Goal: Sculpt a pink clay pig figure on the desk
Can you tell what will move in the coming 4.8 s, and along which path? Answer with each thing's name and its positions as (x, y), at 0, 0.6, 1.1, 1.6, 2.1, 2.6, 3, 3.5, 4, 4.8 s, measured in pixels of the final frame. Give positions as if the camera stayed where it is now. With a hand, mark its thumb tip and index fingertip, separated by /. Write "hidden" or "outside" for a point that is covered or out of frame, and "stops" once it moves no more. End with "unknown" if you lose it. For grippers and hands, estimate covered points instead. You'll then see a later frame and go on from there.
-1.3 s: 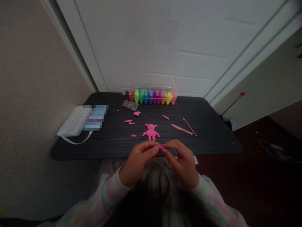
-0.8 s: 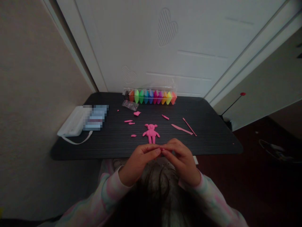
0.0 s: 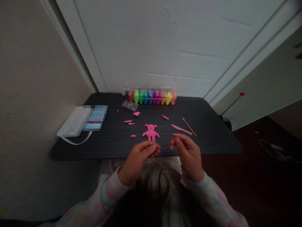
small pink clay strip: (174, 136) (171, 137) (170, 145) (177, 145) (174, 147) (167, 150) (160, 150) (151, 150) (142, 150) (144, 149)
left hand: (157, 146)/(160, 149) (156, 146)/(160, 148) (157, 147)/(159, 149) (157, 147)/(159, 149) (157, 147)/(159, 149) (147, 134)/(157, 136) (133, 125)/(151, 119) (133, 125)/(151, 120) (130, 124)/(148, 118) (133, 125)/(151, 119)
right hand: (175, 140)/(172, 136) (173, 143)/(168, 135) (170, 146)/(167, 144) (178, 143)/(172, 151) (171, 148)/(170, 146) (164, 153)/(161, 152) (144, 174)/(140, 151) (145, 175)/(141, 150) (145, 176)/(140, 151) (145, 180)/(141, 151)

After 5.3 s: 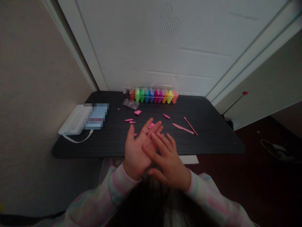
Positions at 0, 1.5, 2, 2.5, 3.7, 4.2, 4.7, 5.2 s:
small pink clay strip: hidden hidden (141, 152) (143, 153) (144, 147) (143, 147) (143, 146) (146, 146)
left hand: (134, 124)/(152, 119) (135, 124)/(152, 118) (136, 125)/(152, 119) (136, 126)/(153, 120) (136, 127)/(151, 122) (137, 127)/(152, 122) (137, 127)/(155, 122) (139, 130)/(156, 125)
right hand: (145, 180)/(142, 151) (146, 179)/(140, 150) (145, 178)/(140, 149) (144, 178)/(140, 150) (144, 176)/(140, 149) (143, 176)/(139, 148) (144, 172)/(141, 144) (148, 151)/(147, 147)

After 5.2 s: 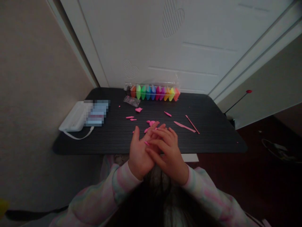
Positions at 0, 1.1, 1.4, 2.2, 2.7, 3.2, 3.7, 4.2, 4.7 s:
pink clay pig figure: (151, 126) (152, 130) (154, 125) (156, 125) (156, 128) (155, 126) (161, 129) (158, 131) (160, 132)
small pink clay strip: (147, 143) (167, 134) (163, 127) (162, 126) (166, 125) (168, 125) (184, 125) (178, 130) (173, 134)
left hand: (140, 127)/(157, 123) (155, 128)/(150, 123) (157, 125)/(149, 115) (158, 127)/(154, 120) (158, 131)/(140, 113) (154, 128)/(139, 112) (160, 131)/(146, 116) (155, 132)/(150, 121) (166, 139)/(167, 137)
right hand: (149, 149)/(148, 144) (168, 136)/(167, 135) (163, 130)/(162, 130) (163, 129)/(161, 128) (168, 127)/(166, 127) (169, 127)/(168, 128) (185, 127)/(183, 127) (179, 132)/(178, 132) (173, 135)/(172, 133)

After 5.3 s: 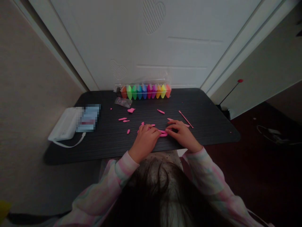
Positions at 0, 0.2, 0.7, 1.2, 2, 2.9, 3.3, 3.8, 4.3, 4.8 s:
small pink clay strip: (166, 129) (167, 129) (166, 130) (169, 129) (158, 143) stops
left hand: (160, 136)/(161, 135) (160, 137)/(161, 137) (146, 130)/(151, 126) (155, 135)/(157, 132) (157, 144)/(158, 141) (158, 146)/(160, 142) (157, 147)/(158, 143) stops
right hand: (166, 131)/(166, 131) (166, 130)/(166, 130) (167, 131)/(166, 130) (171, 130)/(171, 129) (164, 146)/(161, 142) (163, 147)/(161, 143) stops

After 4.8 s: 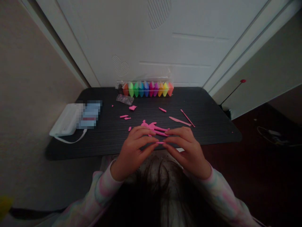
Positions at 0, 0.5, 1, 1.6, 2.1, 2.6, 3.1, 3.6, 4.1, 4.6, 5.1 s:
small pink clay strip: (161, 143) (161, 143) (161, 143) (161, 143) (160, 142) (159, 142) (159, 146) (158, 146) (157, 144) (150, 127) (151, 125)
left hand: (156, 145)/(159, 142) (157, 145)/(159, 142) (158, 145)/(160, 143) (158, 145)/(161, 143) (157, 145)/(159, 142) (155, 144)/(156, 141) (154, 148)/(156, 146) (154, 147)/(155, 146) (152, 145)/(154, 143) (140, 124)/(142, 123) (141, 127)/(145, 124)
right hand: (165, 146)/(165, 143) (166, 146)/(164, 144) (164, 146)/(163, 143) (164, 146)/(163, 144) (165, 145)/(164, 143) (165, 145)/(163, 143) (162, 149)/(162, 146) (163, 149)/(162, 146) (162, 147)/(162, 145) (159, 126)/(159, 126) (155, 128)/(154, 127)

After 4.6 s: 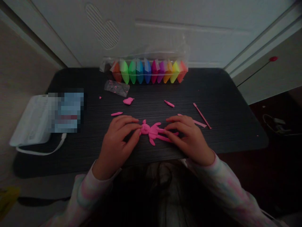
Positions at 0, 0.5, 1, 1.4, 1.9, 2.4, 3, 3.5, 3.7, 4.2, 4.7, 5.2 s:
left hand: (139, 131)/(142, 128) (140, 132)/(145, 127) (140, 134)/(147, 129) (142, 133)/(149, 130) (146, 136)/(151, 129) (147, 136)/(152, 130) (147, 137)/(152, 130) (149, 139)/(154, 131) (149, 139)/(155, 131) (151, 140)/(157, 131) (145, 135)/(152, 126) (149, 140)/(154, 131)
right hand: (166, 132)/(166, 132) (159, 132)/(158, 131) (160, 134)/(158, 131) (160, 133)/(158, 131) (160, 133)/(158, 130) (161, 133)/(159, 130) (161, 133)/(159, 131) (163, 132)/(161, 130) (164, 130)/(161, 129) (164, 130)/(162, 129) (164, 130)/(162, 129) (164, 134)/(158, 131)

